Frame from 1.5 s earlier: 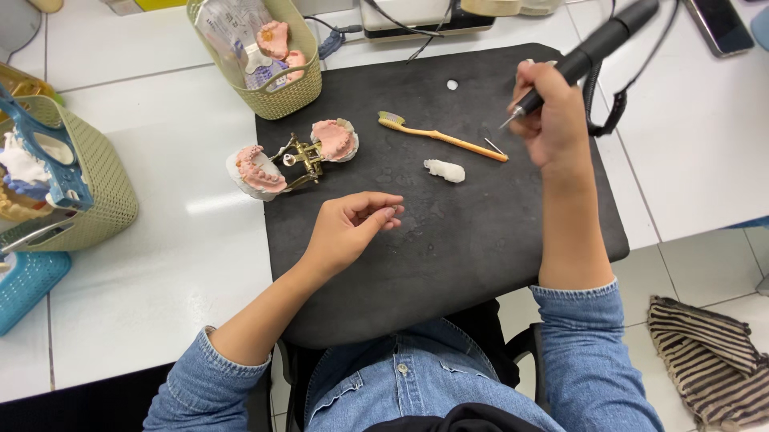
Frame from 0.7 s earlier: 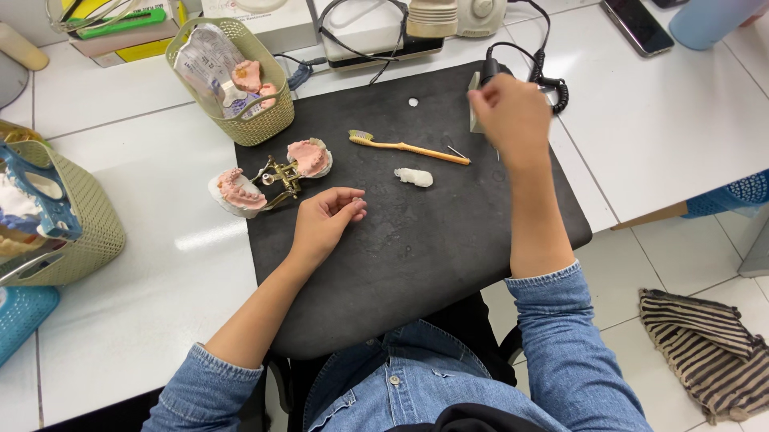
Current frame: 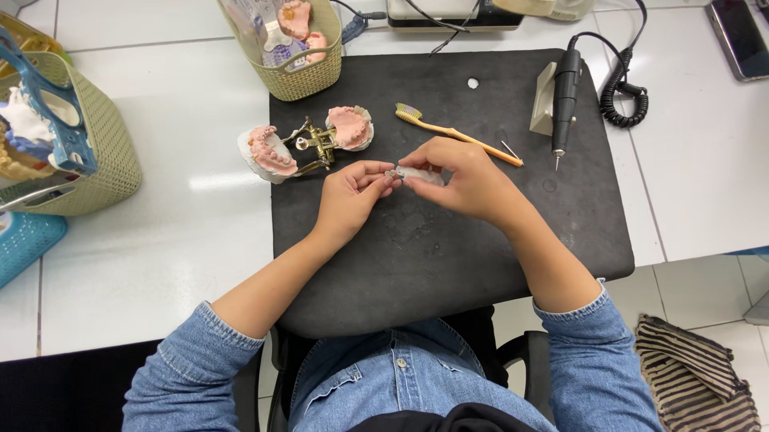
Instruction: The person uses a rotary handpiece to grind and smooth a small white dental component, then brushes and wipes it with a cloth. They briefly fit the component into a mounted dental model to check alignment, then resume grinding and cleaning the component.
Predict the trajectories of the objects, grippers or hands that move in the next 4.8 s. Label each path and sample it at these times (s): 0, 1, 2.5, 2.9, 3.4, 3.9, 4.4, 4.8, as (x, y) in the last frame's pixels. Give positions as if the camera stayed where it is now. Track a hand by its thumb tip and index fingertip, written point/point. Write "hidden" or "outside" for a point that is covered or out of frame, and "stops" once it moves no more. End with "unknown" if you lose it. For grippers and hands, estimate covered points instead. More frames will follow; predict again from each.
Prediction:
yellow-orange toothbrush: (459, 134) (459, 134) (451, 130) (447, 129) (447, 156) (450, 162) (451, 160) (448, 167)
small crumpled white cloth: (419, 176) (428, 170) (418, 159) stops
tiny white dental component: (392, 174) (400, 175) (401, 174) (386, 165) (378, 161) (380, 166) stops
left hand: (389, 177)/(396, 167) (395, 181)/(398, 174) (395, 179)/(401, 166) (380, 168)/(386, 156) (376, 165)/(378, 155) stops
right hand: (411, 186)/(405, 165) (410, 168)/(409, 167) (444, 132)/(439, 116) (444, 132)/(430, 119) (428, 161)/(419, 152) (430, 162)/(418, 152) (427, 167)/(418, 158) (430, 169)/(419, 157)

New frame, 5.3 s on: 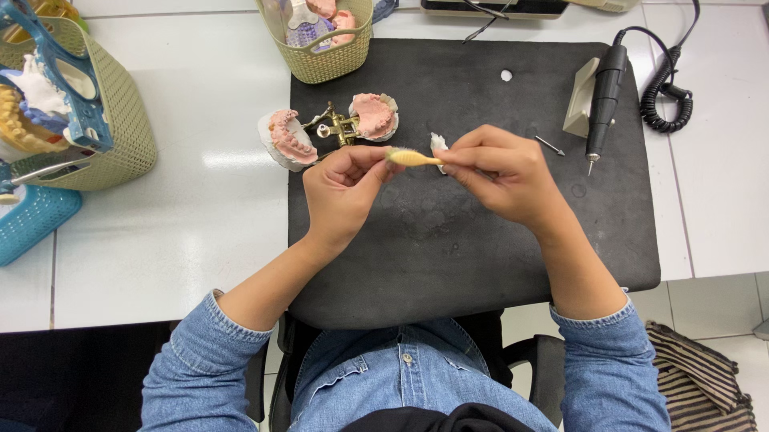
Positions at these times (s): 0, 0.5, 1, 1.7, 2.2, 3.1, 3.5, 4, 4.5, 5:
yellow-orange toothbrush: (442, 162) (471, 145) (439, 167) (441, 155) (431, 172) (472, 172) (481, 171) (487, 121) (507, 110) (507, 110)
small crumpled white cloth: (440, 150) (440, 150) (440, 150) (440, 150) (440, 150) (440, 150) (440, 150) (440, 150) (441, 147) (444, 188)
tiny white dental component: (392, 161) (384, 147) (384, 150) (383, 139) (381, 159) (388, 177) (393, 184) (399, 179) (402, 175) (415, 178)
left hand: (386, 161)/(391, 151) (372, 151)/(376, 139) (376, 161)/(378, 147) (368, 151)/(380, 129) (376, 164)/(380, 140) (388, 186)/(390, 168) (391, 190)/(395, 175) (392, 185)/(399, 169) (394, 182)/(402, 162) (408, 190)/(408, 176)
right hand: (454, 162)/(446, 146) (472, 153)/(467, 133) (450, 172)/(445, 151) (452, 169)/(447, 148) (440, 186)/(431, 166) (460, 178)/(445, 161) (469, 168)/(457, 152) (483, 126)/(477, 104) (440, 149)/(432, 130) (431, 191)/(431, 180)

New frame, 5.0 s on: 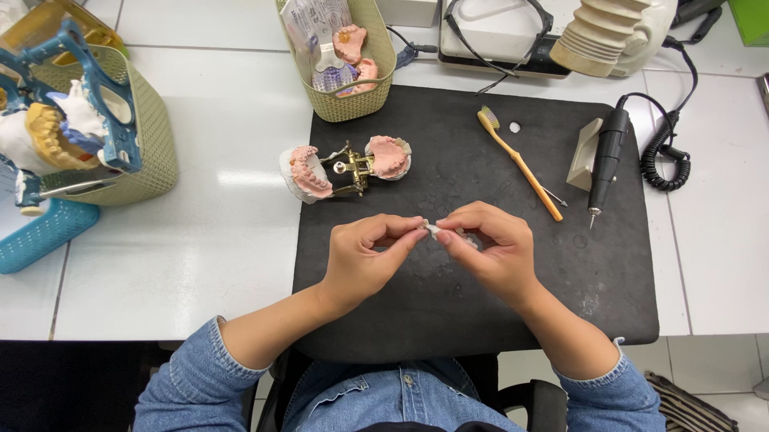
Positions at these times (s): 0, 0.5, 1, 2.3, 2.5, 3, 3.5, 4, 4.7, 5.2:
small crumpled white cloth: (454, 235) (457, 240) (460, 242) (459, 241) (456, 241) (462, 241) (471, 219) (459, 232) (468, 222) (466, 231)
left hand: (419, 235)/(420, 222) (422, 243)/(420, 233) (424, 249)/(422, 239) (426, 248)/(425, 239) (427, 249)/(425, 242) (428, 247)/(428, 241) (421, 230)/(431, 217) (425, 234)/(434, 219) (421, 230)/(429, 212) (426, 236)/(430, 218)
right hand: (442, 238)/(442, 227) (438, 240)/(441, 230) (438, 242)/(444, 235) (436, 239)/(442, 231) (437, 237)/(443, 231) (441, 240)/(447, 232) (453, 214)/(449, 211) (439, 234)/(437, 226) (449, 226)/(447, 219) (440, 235)/(448, 217)

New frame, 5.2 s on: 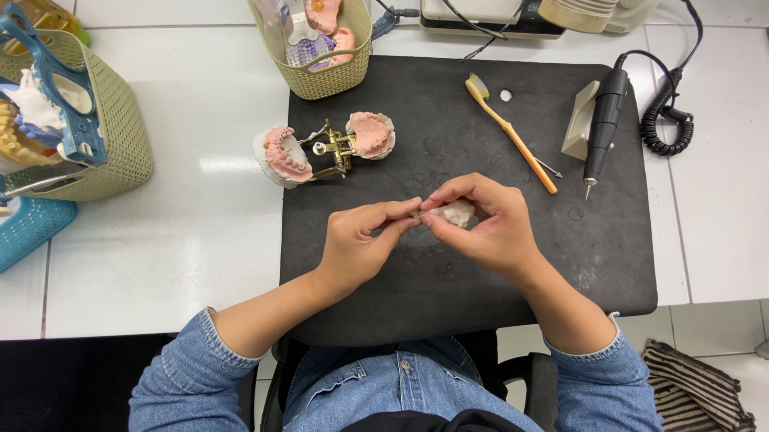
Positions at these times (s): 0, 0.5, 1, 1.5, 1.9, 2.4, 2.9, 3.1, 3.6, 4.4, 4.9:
left hand: (413, 220)/(417, 201) (413, 221)/(416, 207) (412, 220)/(415, 209) (411, 217)/(414, 204) (401, 210)/(407, 199) (407, 215)/(411, 201) (411, 217)/(413, 207) (409, 217)/(414, 207) (411, 219)/(416, 210) (410, 220)/(416, 213) (415, 224)/(418, 219)
right hand: (428, 219)/(435, 200) (427, 215)/(449, 205) (427, 215)/(454, 207) (427, 216)/(457, 208) (445, 204)/(469, 189) (432, 220)/(433, 207) (425, 217)/(455, 208) (425, 213)/(453, 209) (431, 212)/(462, 210) (431, 217)/(462, 218) (435, 207)/(465, 211)

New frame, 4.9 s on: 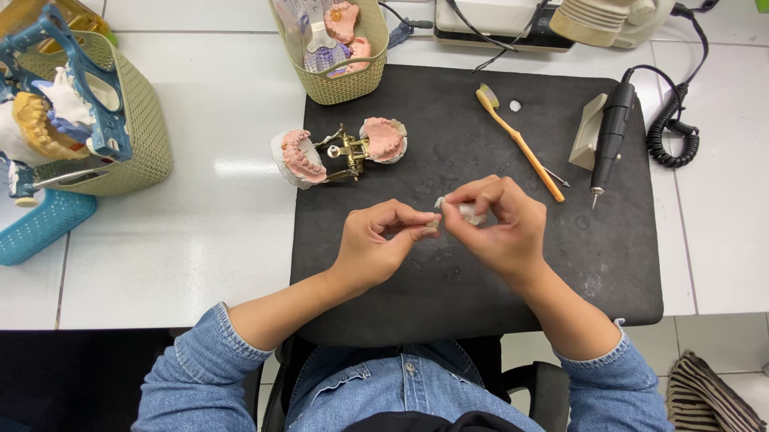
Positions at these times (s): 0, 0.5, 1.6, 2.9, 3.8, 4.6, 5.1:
yellow-orange toothbrush: (521, 142) (521, 142) (521, 142) (506, 133) (508, 168) stops
small crumpled white cloth: (465, 211) (463, 208) (466, 228) (460, 206) stops
tiny white dental component: (434, 223) (432, 223) (434, 222) (401, 201) (420, 191) stops
left hand: (425, 228)/(429, 223) (421, 226)/(427, 221) (425, 228)/(423, 226) (395, 213)/(399, 196) (412, 197)/(416, 188) stops
right hand: (445, 211)/(475, 215) (446, 210)/(475, 210) (438, 226)/(453, 220) (501, 135)/(494, 112) (471, 170)/(464, 157) (453, 183)/(451, 171) (455, 185)/(454, 172)

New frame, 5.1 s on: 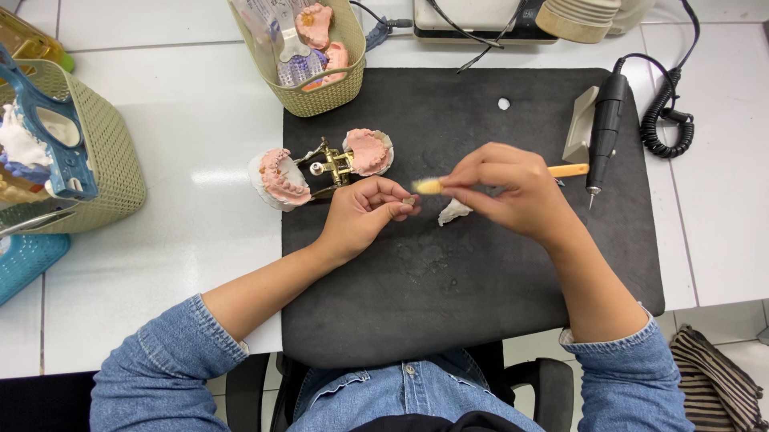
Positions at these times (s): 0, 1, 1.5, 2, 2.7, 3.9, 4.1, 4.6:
yellow-orange toothbrush: (500, 179) (507, 182) (503, 184) (498, 187) (496, 188) (484, 157) stops
small crumpled white cloth: (454, 211) (454, 211) (454, 211) (454, 211) (454, 211) (457, 210) (456, 205) (456, 190)
right hand: (447, 194)/(446, 181) (447, 200)/(444, 191) (443, 200)/(441, 190) (438, 202)/(435, 190) (436, 204)/(436, 194) (445, 223)/(439, 204) (441, 219)/(442, 205) (437, 197)/(431, 185)

